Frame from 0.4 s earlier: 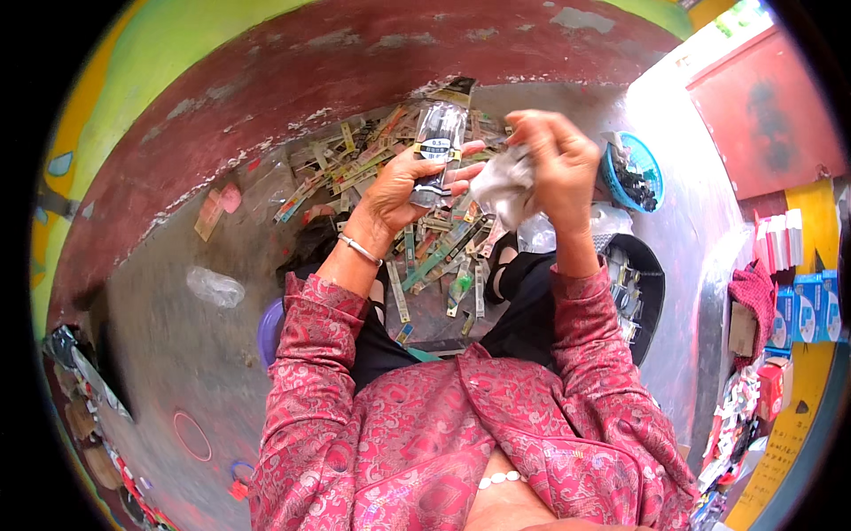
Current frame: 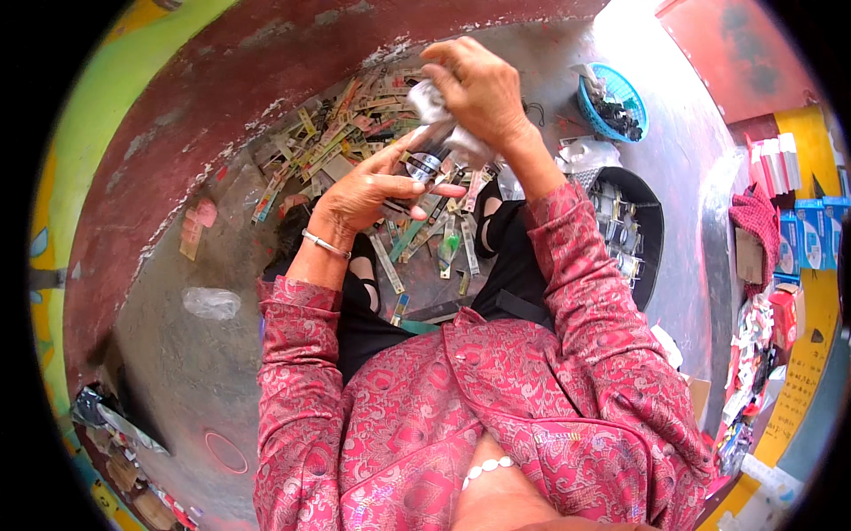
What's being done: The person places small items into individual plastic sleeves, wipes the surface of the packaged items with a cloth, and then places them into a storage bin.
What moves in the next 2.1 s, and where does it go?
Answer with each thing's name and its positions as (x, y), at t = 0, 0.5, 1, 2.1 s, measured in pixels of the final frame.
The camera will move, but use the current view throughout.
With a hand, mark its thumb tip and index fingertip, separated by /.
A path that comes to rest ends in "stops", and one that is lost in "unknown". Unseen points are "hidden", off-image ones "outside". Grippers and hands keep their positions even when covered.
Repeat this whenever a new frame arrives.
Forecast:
clear plastic package with black label: (431, 150) (412, 142) (409, 163) (362, 91)
white cloth: (443, 117) (415, 118) (396, 132) (456, 126)
left hand: (426, 185)/(447, 132) (393, 124)/(415, 112) (378, 113)/(416, 112) (373, 131)/(368, 77)
right hand: (434, 68)/(437, 57) (416, 73)/(427, 71) (395, 86)/(400, 79) (456, 61)/(445, 87)

